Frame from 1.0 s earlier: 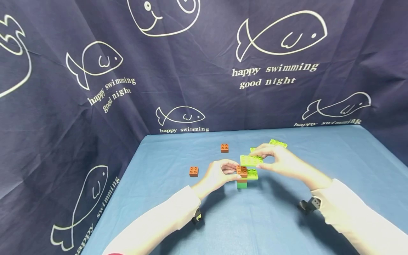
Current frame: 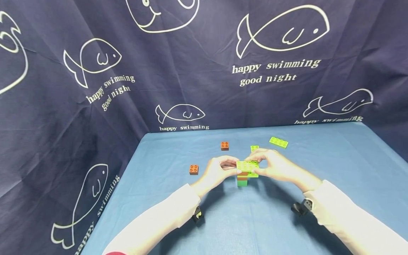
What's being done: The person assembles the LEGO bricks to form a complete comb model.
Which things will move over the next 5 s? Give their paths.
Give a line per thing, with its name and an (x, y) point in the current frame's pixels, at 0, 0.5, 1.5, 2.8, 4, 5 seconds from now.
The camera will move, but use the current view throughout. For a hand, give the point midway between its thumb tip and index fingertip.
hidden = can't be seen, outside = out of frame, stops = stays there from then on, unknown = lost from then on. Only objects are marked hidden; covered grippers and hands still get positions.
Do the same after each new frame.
left hand: (244, 167) (245, 167) (245, 168) (234, 147) stops

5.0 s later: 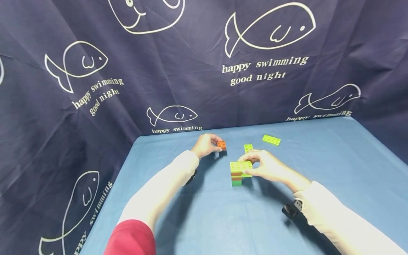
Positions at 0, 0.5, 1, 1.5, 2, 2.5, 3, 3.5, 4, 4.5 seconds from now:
orange square LEGO brick: (222, 145) (226, 145) (230, 153) (234, 158) (234, 161) stops
left hand: (226, 146) (230, 147) (235, 154) (238, 160) (238, 163) stops
right hand: (246, 168) (245, 167) (245, 166) (244, 166) (241, 163) (240, 162) (241, 162) (241, 163) (242, 161) (263, 141)

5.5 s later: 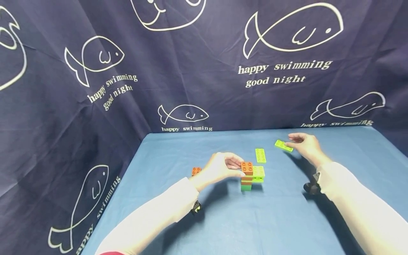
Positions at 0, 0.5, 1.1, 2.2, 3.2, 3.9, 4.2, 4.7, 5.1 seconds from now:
lime green flat LEGO plate: (284, 146) (285, 145) (285, 146) (286, 140) (261, 148) (255, 163) (255, 165) stops
right hand: (291, 140) (292, 145) (293, 147) (294, 140) (270, 149) (263, 164) (261, 165) stops

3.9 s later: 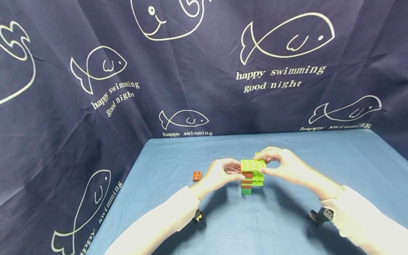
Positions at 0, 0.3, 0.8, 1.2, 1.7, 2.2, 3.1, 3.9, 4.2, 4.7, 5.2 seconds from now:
left hand: (248, 172) (248, 172) (248, 170) (248, 170) (249, 170) (248, 170) (238, 174) (209, 172) (206, 176) (204, 180) (204, 179)

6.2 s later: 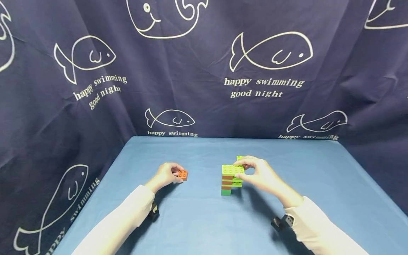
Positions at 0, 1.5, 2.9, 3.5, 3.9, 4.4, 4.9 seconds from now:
orange square LEGO brick: (182, 175) (197, 162) (226, 161) (228, 165) stops
left hand: (186, 177) (201, 163) (231, 163) (233, 166) stops

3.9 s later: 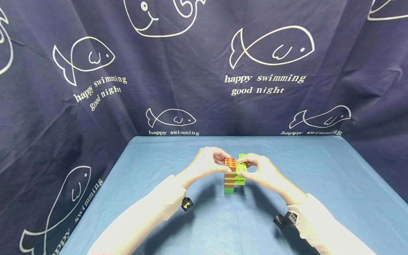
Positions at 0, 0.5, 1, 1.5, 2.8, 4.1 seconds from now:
right hand: (241, 169) (237, 165) (236, 165) (236, 166) (250, 151) (249, 160)

